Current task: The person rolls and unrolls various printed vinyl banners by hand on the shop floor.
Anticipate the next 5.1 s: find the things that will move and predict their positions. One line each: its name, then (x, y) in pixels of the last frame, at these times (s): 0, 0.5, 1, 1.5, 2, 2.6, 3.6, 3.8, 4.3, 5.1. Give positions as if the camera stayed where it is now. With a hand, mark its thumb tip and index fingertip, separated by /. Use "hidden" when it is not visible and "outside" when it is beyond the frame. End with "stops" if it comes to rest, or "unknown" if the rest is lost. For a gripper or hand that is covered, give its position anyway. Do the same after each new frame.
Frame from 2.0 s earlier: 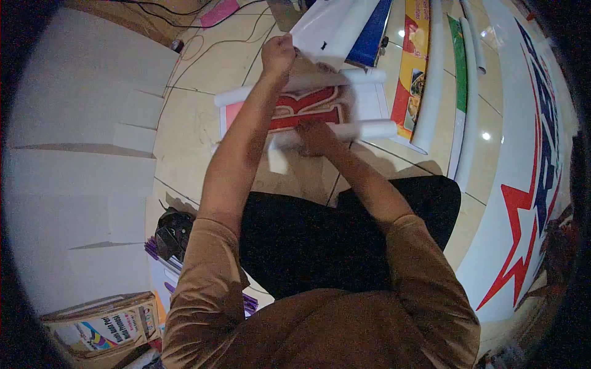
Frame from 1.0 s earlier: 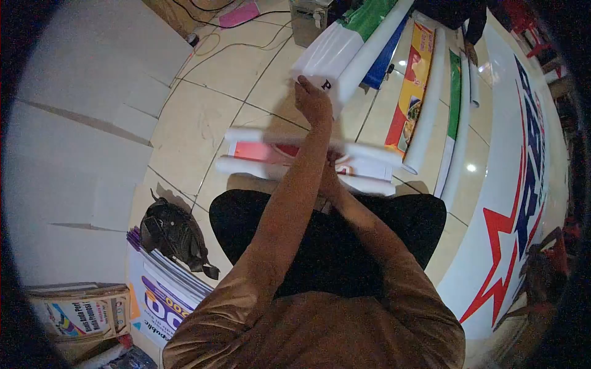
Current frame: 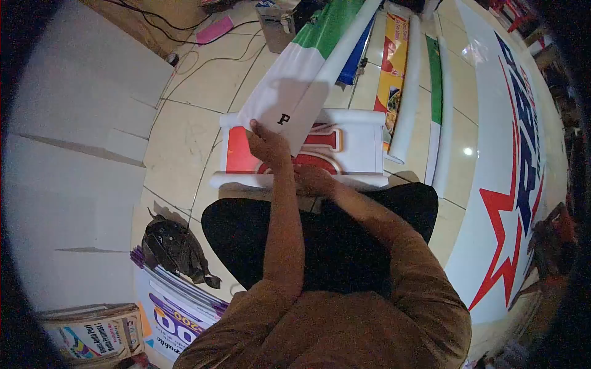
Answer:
red and white cartoon-print banner: (309, 150) (313, 157) (326, 136) (338, 131) (344, 130) stops
green and white banner with black letters: (312, 66) (307, 77) (309, 90) (306, 102) (304, 115) (302, 125) (293, 150) (290, 154) (281, 172) (389, 165)
left hand: (252, 121)/(257, 128) (252, 144)/(257, 143) (250, 168)/(257, 166) (247, 191)/(256, 188) (245, 216)/(254, 209) (199, 180)/(196, 172) (231, 184)/(226, 191) (226, 192)/(222, 197) (209, 230)/(205, 230) (334, 185)/(324, 174)
right hand: (293, 188)/(288, 172) (303, 177)/(303, 163) (307, 169)/(303, 153) (317, 153)/(312, 138) (320, 162)/(305, 157) (291, 199)/(286, 193) (285, 246)/(282, 244) (325, 206)/(326, 198) (308, 152)/(315, 139) (448, 110)/(453, 99)

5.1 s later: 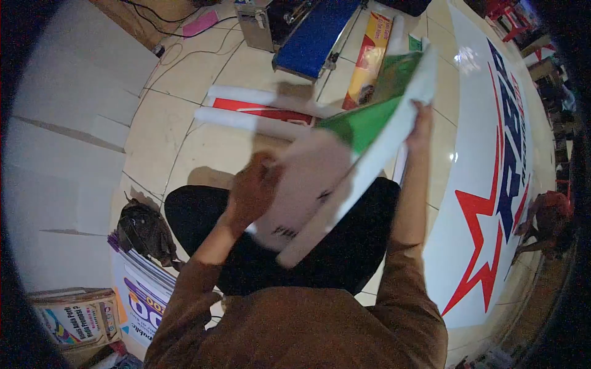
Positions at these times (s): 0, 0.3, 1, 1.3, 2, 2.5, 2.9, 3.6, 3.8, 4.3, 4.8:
red and white cartoon-print banner: (263, 111) (263, 111) (287, 111) (270, 128) (174, 146) (133, 159) (137, 143) (140, 138) (143, 148) (147, 160) (135, 156)
green and white banner with black letters: (349, 157) (415, 120) (431, 173) (427, 156) (426, 148) stops
left hand: (279, 169)/(272, 159) (369, 179)/(368, 163) (269, 139)/(271, 120) (269, 152)/(267, 132) (222, 114)/(215, 104) (245, 135)/(237, 127) (260, 149)/(260, 140) (255, 146)/(255, 136) (256, 146)/(257, 137) (253, 145)/(253, 137) (253, 147)/(254, 141)
right hand: (413, 102)/(422, 93) (404, 143)/(422, 147) (412, 235)/(423, 223) (398, 177)/(412, 164) (264, 166)/(257, 147) (240, 164)/(230, 154) (232, 148)/(222, 141) (255, 163)/(246, 153) (249, 174)/(240, 164) (248, 168)/(241, 158) (237, 174)/(230, 164)

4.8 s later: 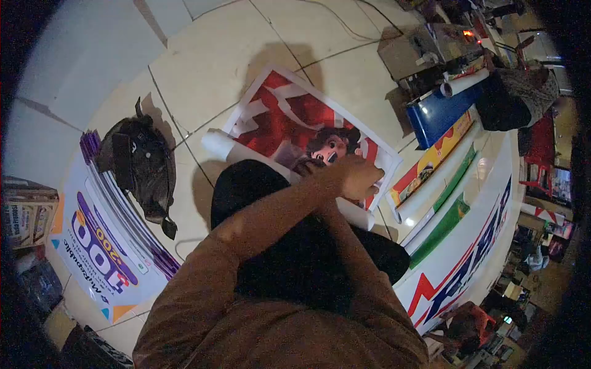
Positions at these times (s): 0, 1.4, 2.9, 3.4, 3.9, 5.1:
red and white cartoon-print banner: (300, 143) (397, 147) (487, 217) (481, 162) hidden (512, 201)
yellow Jajanan menu banner: (464, 83) (464, 83) (464, 83) (464, 83) (464, 83) (437, 127)
left hand: (373, 192)/(370, 181) (248, 100)/(239, 82) (380, 204)/(389, 192) (379, 201)/(385, 189) (377, 204)/(386, 191) (361, 129)/(357, 127)
right hand: (306, 178)/(306, 163) (337, 137)/(346, 118) (430, 202)/(442, 202) (460, 162)/(469, 165) (448, 169)/(453, 168) (376, 282)/(389, 285)

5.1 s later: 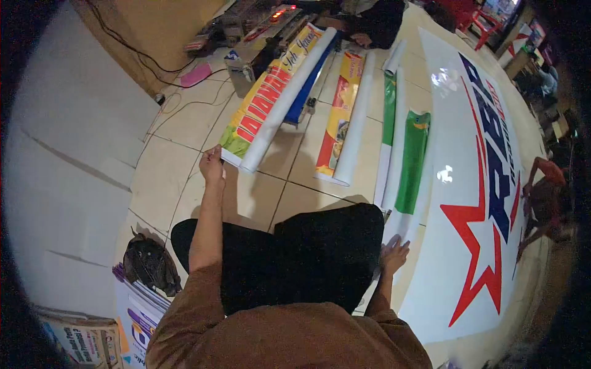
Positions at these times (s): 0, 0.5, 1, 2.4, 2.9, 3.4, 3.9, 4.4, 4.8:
yellow Jajanan menu banner: (275, 97) (273, 102) (272, 104) (254, 138) (233, 150) (215, 146) (222, 175) (228, 173) (315, 178)
left hand: (219, 147)/(219, 149) (207, 160)/(208, 159) (204, 170)/(206, 172) (176, 197)/(181, 203) (133, 185)/(142, 186) (109, 192)/(117, 192) (144, 243)/(150, 242) (131, 261)/(139, 260) (179, 244)/(184, 244)
right hand: (385, 245)/(402, 238) (393, 245)/(406, 239) (360, 159)/(373, 154) (264, 172)/(290, 148) (267, 140)/(270, 124) (258, 135)/(260, 117) (245, 219)/(261, 198) (285, 162)/(292, 155) (367, 143)/(379, 135)

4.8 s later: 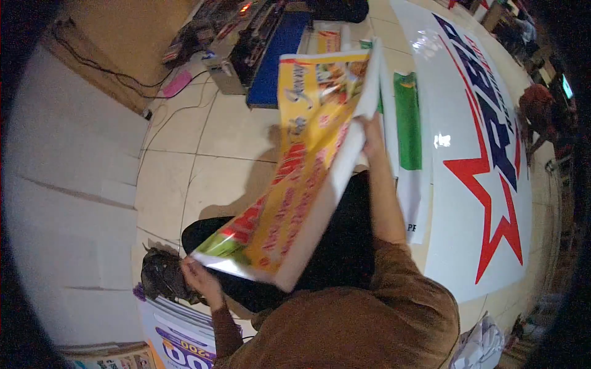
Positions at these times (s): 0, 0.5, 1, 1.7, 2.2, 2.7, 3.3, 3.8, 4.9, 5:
yellow Jajanan menu banner: (309, 166) (391, 144) (400, 135) (395, 130) (402, 122) stops
yellow menu banner with red wavy border: (330, 40) (330, 40) (330, 40) (330, 40) (350, 76) (377, 61) (382, 70) (432, 183) (213, 173) (213, 171)
left hand: (192, 260)/(196, 259) (348, 250)/(343, 243) (341, 232)/(332, 225) (343, 207)/(338, 202) (350, 145)/(335, 127) (381, 57)/(383, 79) (366, 76)/(369, 87) (335, 140)/(344, 137) (207, 224)/(210, 214) (210, 227)/(211, 217)
right hand: (355, 119)/(367, 107) (414, 151)/(425, 143) (417, 147)/(427, 134) (396, 153)/(405, 137) (398, 146)/(410, 132) (384, 93)/(395, 80) (399, 103)/(410, 86) (427, 128)/(423, 118) (278, 175)/(272, 167) (264, 171)/(257, 156)

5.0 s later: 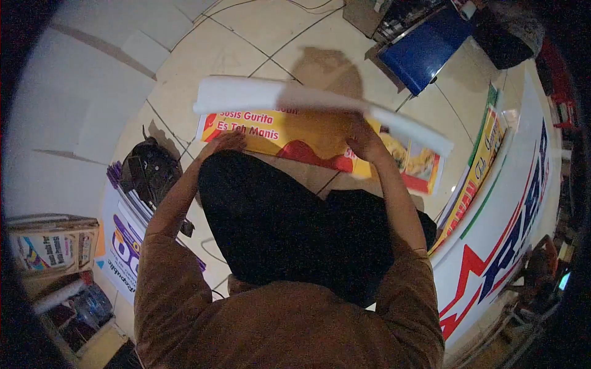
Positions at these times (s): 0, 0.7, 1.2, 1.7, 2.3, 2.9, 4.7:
yellow menu banner with red wavy border: (321, 134) (325, 104) (322, 119) (331, 138) (343, 135) (349, 120) (306, 126)
left hand: (237, 153)/(245, 143) (228, 142)/(236, 130) (239, 126)/(247, 110) (263, 117)/(270, 97) (327, 92)/(330, 69) (243, 46)/(243, 37) (225, 92)/(215, 79)
right hand: (345, 142)/(349, 119) (415, 167)/(414, 155) (385, 175)/(390, 153) (343, 164)/(344, 149) (332, 168)/(328, 153) (326, 168)/(321, 143) (305, 144)/(305, 120)

